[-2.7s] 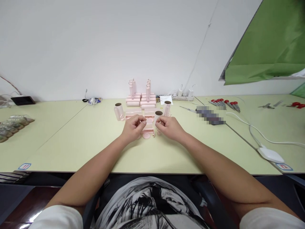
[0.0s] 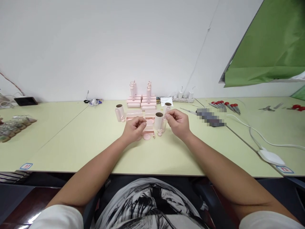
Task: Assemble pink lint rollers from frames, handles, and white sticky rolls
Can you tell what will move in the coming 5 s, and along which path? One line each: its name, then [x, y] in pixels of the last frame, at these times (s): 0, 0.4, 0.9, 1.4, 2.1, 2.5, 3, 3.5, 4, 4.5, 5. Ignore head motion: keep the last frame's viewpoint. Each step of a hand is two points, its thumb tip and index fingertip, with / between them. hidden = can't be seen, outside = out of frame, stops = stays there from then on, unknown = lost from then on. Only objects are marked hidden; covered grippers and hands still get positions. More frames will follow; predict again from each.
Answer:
white sticky roll: [159, 121] [159, 121] [159, 121] [159, 121] [159, 121] [159, 120] [161, 113] [149, 124] [132, 115] [137, 117] [139, 118]
left hand: [146, 123]/[145, 124] [146, 124]/[146, 125] [146, 124]/[146, 125] [146, 124]/[146, 125] [147, 125]/[147, 126] [147, 126]/[147, 127] [148, 126]/[148, 128] [153, 133]/[148, 117] [138, 116]/[135, 116] [144, 120]/[141, 120] [145, 121]/[142, 122]
right hand: [166, 115]/[167, 118] [166, 116]/[166, 119] [165, 117]/[165, 120] [165, 117]/[165, 119] [160, 120]/[158, 115] [160, 118]/[158, 117] [167, 113]/[166, 111] [160, 118]/[158, 120] [148, 144]/[145, 143] [149, 144]/[139, 134] [151, 145]/[142, 141]

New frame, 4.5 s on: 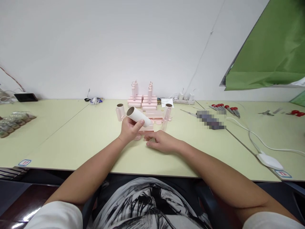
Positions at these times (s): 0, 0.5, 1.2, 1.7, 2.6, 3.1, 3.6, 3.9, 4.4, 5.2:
white sticky roll: [139, 117] [140, 118] [142, 118] [142, 119] [142, 119] [142, 119] [144, 120] [148, 124] [150, 129] [150, 129]
round pink end cap: hidden [148, 142] [151, 146] [150, 145] [143, 145] [144, 146] [152, 129] [160, 122] [156, 123] [156, 124]
left hand: [144, 120]/[141, 120] [146, 121]/[142, 122] [146, 122]/[142, 125] [147, 123]/[143, 125] [148, 123]/[143, 125] [147, 123]/[142, 124] [149, 127]/[145, 122] [153, 132]/[151, 125] [154, 138]/[155, 130] [155, 138]/[153, 132]
right hand: [149, 144]/[139, 134] [151, 145]/[142, 141] [152, 149]/[148, 147] [153, 148]/[151, 148] [145, 150]/[144, 147] [147, 149]/[147, 147] [154, 135]/[157, 133] [161, 126]/[163, 123] [157, 127]/[159, 123] [156, 127]/[156, 124]

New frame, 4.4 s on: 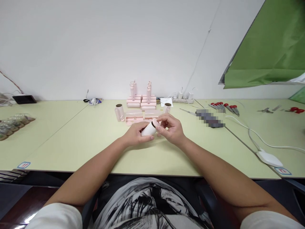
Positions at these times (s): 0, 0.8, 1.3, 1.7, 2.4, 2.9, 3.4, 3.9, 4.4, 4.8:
white sticky roll: [149, 129] [149, 129] [149, 129] [150, 129] [150, 129] [149, 127] [148, 126] [148, 126] [134, 118] [137, 120]
round pink end cap: [155, 123] [156, 124] [155, 124] [155, 124] [154, 124] [154, 121] [153, 119] [152, 120] [131, 107] [135, 109]
left hand: [154, 138]/[154, 130] [154, 138]/[153, 132] [154, 137]/[151, 132] [154, 137]/[153, 131] [154, 137]/[152, 131] [154, 136]/[153, 128] [153, 134]/[152, 126] [153, 134]/[152, 126] [140, 117]/[129, 103] [143, 119]/[134, 107]
right hand: [156, 127]/[158, 123] [156, 127]/[155, 124] [155, 128]/[153, 122] [156, 127]/[153, 122] [155, 128]/[152, 123] [154, 129]/[153, 118] [152, 131]/[149, 119] [160, 123]/[157, 115] [150, 135]/[145, 129] [141, 154]/[135, 145]

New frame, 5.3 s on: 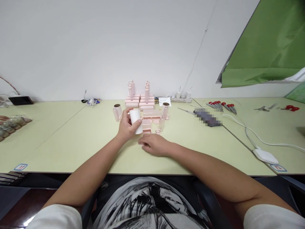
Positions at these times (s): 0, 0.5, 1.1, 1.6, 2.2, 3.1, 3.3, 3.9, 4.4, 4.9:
white sticky roll: [136, 121] [137, 121] [138, 123] [139, 123] [138, 123] [139, 123] [139, 122] [136, 119] [141, 117] [142, 118]
round pink end cap: [143, 144] [144, 145] [145, 146] [145, 143] [147, 142] [147, 136] [148, 134] [147, 133] [153, 127] [155, 117]
left hand: [141, 121]/[134, 109] [142, 121]/[135, 109] [144, 123]/[138, 111] [144, 123]/[138, 111] [144, 123]/[137, 111] [138, 117]/[132, 115] [138, 117]/[133, 113] [135, 113]/[132, 111] [136, 114]/[135, 116] [135, 114]/[135, 117]
right hand: [144, 146]/[139, 146] [143, 148]/[139, 143] [145, 148]/[142, 146] [145, 147]/[143, 145] [146, 146]/[146, 146] [148, 135]/[144, 139] [149, 134]/[146, 138] [149, 134]/[141, 133] [155, 126]/[147, 123] [159, 119]/[156, 113]

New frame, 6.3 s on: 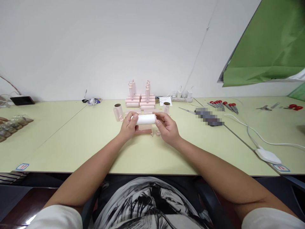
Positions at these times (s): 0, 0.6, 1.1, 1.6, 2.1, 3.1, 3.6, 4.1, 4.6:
white sticky roll: [144, 119] [149, 124] [148, 123] [146, 123] [145, 125] [132, 114] [133, 115] [133, 115] [128, 116]
round pink end cap: [156, 118] [156, 116] [156, 115] [152, 115] [150, 117] hidden hidden hidden hidden
pink roller frame with clear cover: [143, 130] hidden hidden hidden hidden [141, 130] [140, 132] [139, 135] [145, 123]
translucent pink handle: hidden hidden hidden hidden hidden [169, 126] [177, 129] [183, 130] [189, 130]
left hand: [138, 114]/[138, 119] [152, 134]/[151, 123] [152, 131]/[149, 122] [151, 134]/[149, 116] [151, 135]/[149, 114] [137, 116]/[129, 104] [138, 116]/[130, 104] [138, 117]/[129, 104] [134, 119]/[119, 101]
right hand: [156, 121]/[154, 114] [160, 118]/[156, 113] [157, 121]/[164, 104] [152, 126]/[149, 112] [151, 126]/[148, 113] [147, 135]/[143, 132] [145, 142]/[140, 137] [144, 146]/[144, 145] [151, 125]/[154, 131]

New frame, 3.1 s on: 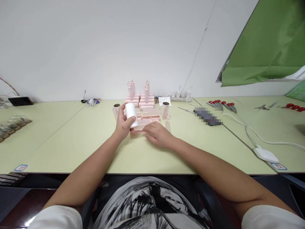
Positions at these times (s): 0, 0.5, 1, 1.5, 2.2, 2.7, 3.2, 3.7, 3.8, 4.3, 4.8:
white sticky roll: [132, 114] [132, 115] [132, 115] [127, 116] [141, 122] [141, 121] [140, 120] [139, 119] [140, 120] [141, 120] [145, 120]
pink roller frame with clear cover: [140, 130] [139, 132] [138, 135] [144, 123] [148, 115] [149, 121] [147, 122] [145, 120] [145, 121] [145, 122] [149, 128]
translucent pink handle: [168, 126] [176, 129] [182, 130] [188, 130] [193, 131] stops
left hand: [136, 116]/[128, 104] [137, 116]/[129, 104] [137, 117]/[129, 104] [134, 119]/[118, 101] [147, 132]/[139, 110] [147, 130]/[135, 107] [145, 127]/[136, 107] [142, 120]/[136, 110] [142, 120]/[137, 111] [143, 120]/[137, 112] [144, 119]/[142, 111]
right hand: [147, 135]/[142, 132] [144, 142]/[139, 137] [144, 146]/[144, 145] [151, 125]/[153, 131] [156, 122]/[154, 124] [149, 131]/[151, 115] [144, 134]/[144, 118] [141, 136]/[145, 130] [142, 134]/[146, 130] [142, 134]/[144, 133] [145, 132]/[152, 134]

